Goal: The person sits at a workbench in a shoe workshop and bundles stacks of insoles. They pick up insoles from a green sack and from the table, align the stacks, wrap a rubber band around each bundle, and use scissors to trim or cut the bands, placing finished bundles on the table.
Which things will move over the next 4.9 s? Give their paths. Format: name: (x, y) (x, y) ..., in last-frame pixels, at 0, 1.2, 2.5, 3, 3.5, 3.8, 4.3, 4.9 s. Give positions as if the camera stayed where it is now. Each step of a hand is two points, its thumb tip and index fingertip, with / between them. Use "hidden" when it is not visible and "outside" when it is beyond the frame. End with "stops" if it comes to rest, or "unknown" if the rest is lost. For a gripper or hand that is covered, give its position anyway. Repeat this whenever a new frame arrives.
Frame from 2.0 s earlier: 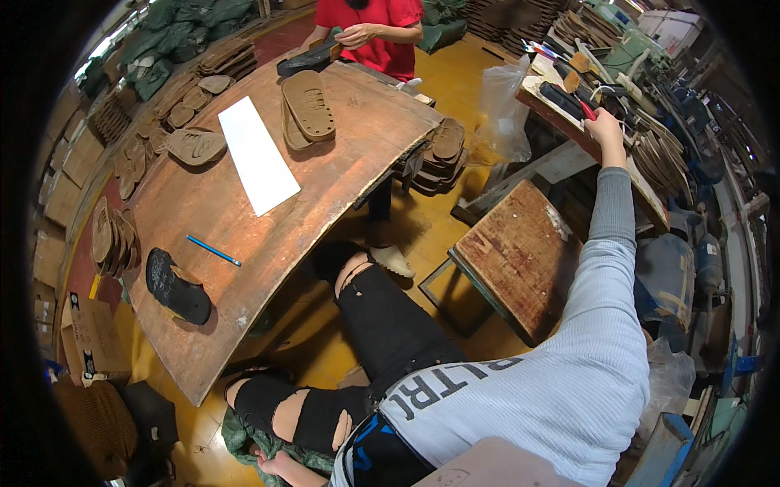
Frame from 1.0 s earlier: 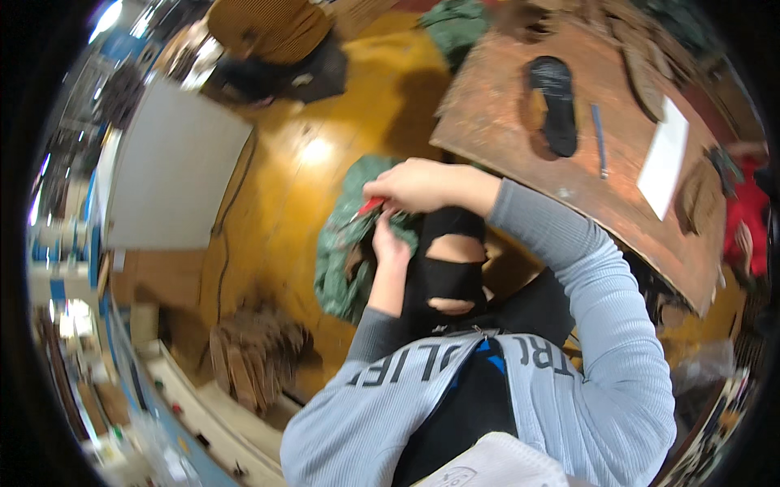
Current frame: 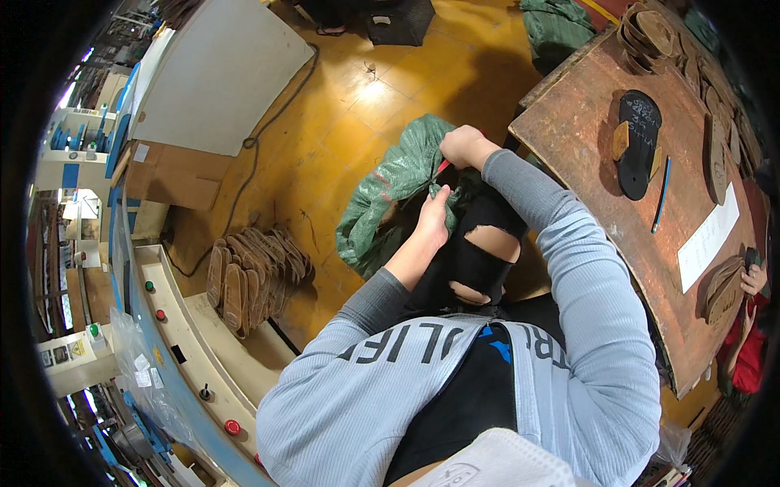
red-handled scissors: (441, 168) (665, 483) outside outside hidden hidden hidden hidden
green woven sack: (390, 195) (392, 156) (408, 194) stops
left hand: (445, 186)/(449, 187) (386, 124)/(378, 105) unknown
right hand: (461, 163)/(456, 157) (652, 483)/(654, 475) outside outside (663, 363)/(670, 348) (675, 300)/(678, 282) (613, 316)/(613, 298) (681, 283)/(681, 274)

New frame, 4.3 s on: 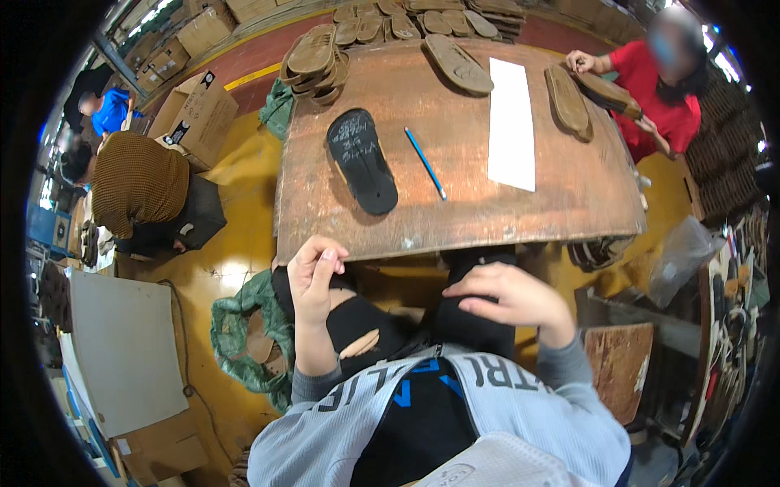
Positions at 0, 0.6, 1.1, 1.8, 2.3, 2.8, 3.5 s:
stack of brown insoles: (311, 56) (311, 56) (301, 62) (280, 76) (298, 64) (321, 57) (376, 62)
left hand: (326, 248)/(339, 253) (287, 52)/(278, 41) (317, 46)/(282, 51) (272, 57)/(272, 74) (303, 53)/(278, 65) (332, 30)/(316, 44) (357, 59)/(346, 61)
right hand: (466, 306)/(453, 292) (511, 197)/(503, 190) (550, 196)/(544, 192) (550, 198)/(541, 201) (553, 199)/(544, 201) (553, 200)/(543, 202) (556, 190)/(546, 192)

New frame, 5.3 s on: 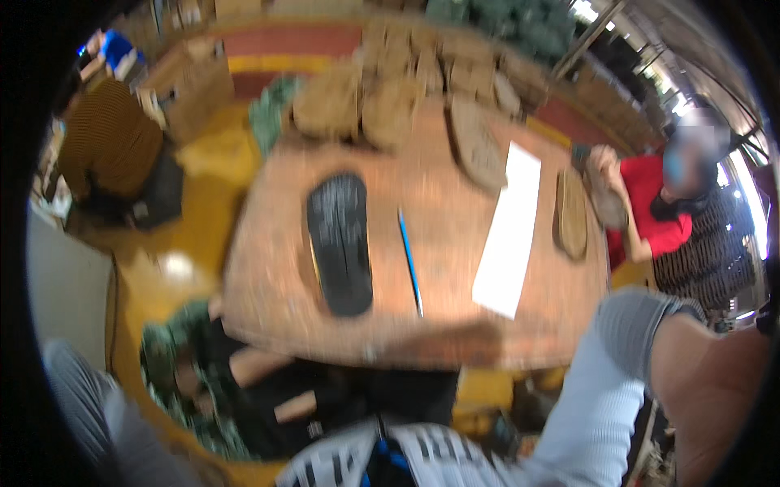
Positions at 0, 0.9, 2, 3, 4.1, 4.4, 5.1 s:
bundle of brown insoles: hidden hidden hidden (291, 161) (424, 117) (421, 118) (395, 92)

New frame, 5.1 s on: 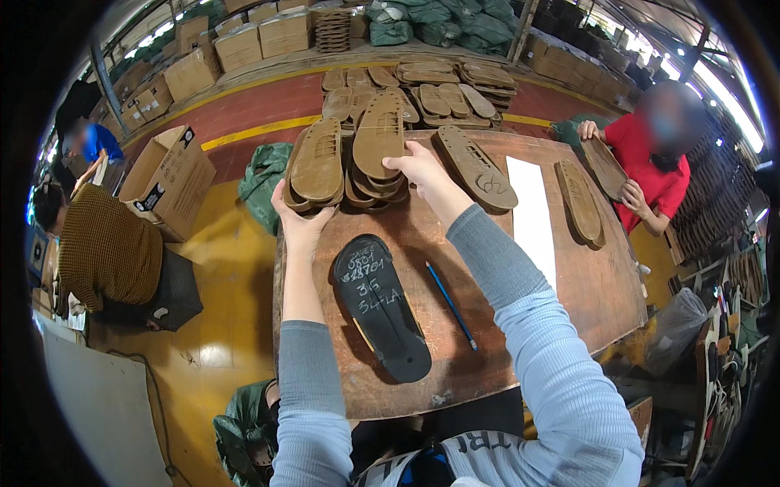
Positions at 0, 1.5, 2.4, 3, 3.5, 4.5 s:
left hand: (332, 207)/(283, 180) (319, 200)/(281, 176) (306, 191)/(296, 178) (239, 348)/(250, 339) (342, 466)/(316, 448) (312, 482)/(285, 478)
right hand: (381, 161)/(392, 145) (352, 150)/(357, 127) (364, 140)/(360, 109) (531, 429)/(501, 441) (390, 451)/(383, 459) (326, 469)/(320, 461)

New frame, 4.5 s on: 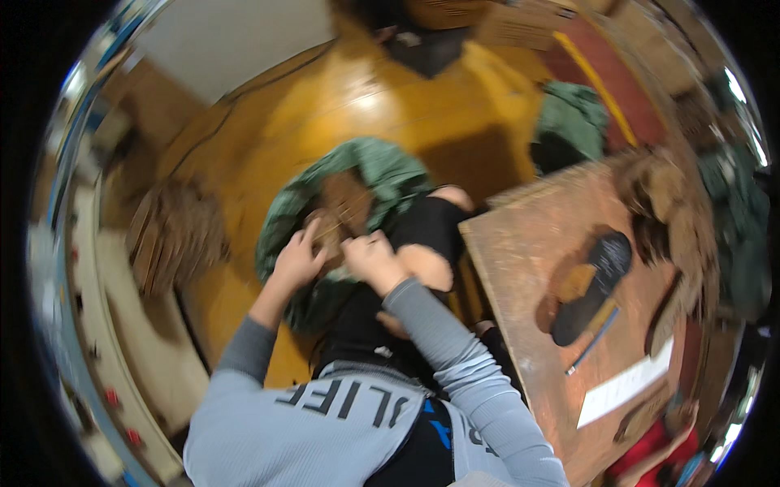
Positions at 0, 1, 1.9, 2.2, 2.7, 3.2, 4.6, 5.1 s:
left hand: (324, 252)/(314, 221) (354, 138)/(330, 146) (672, 200)/(674, 200) (673, 200)/(675, 202) (677, 193)/(673, 190) (656, 250)/(679, 233) (548, 397)/(564, 387) (547, 339)/(553, 335)
right hand: (345, 261)/(351, 251) (562, 413)/(563, 401) (549, 390)/(559, 383) (551, 389)/(558, 384) (552, 389)/(556, 382) (559, 386)/(559, 377) (560, 419)/(556, 414) outside

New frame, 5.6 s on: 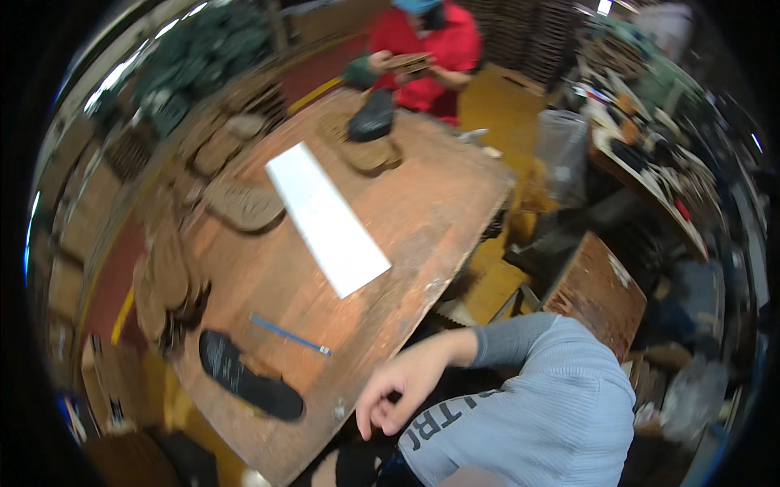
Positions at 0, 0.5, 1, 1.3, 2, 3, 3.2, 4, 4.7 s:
left hand: outside (376, 484)/outside outside outside outside outside outside outside outside
right hand: (385, 433)/(372, 437) (345, 416)/(348, 418) (363, 391)/(355, 389) (366, 399)/(355, 398) (363, 400)/(355, 398) (363, 400)/(357, 397) stops

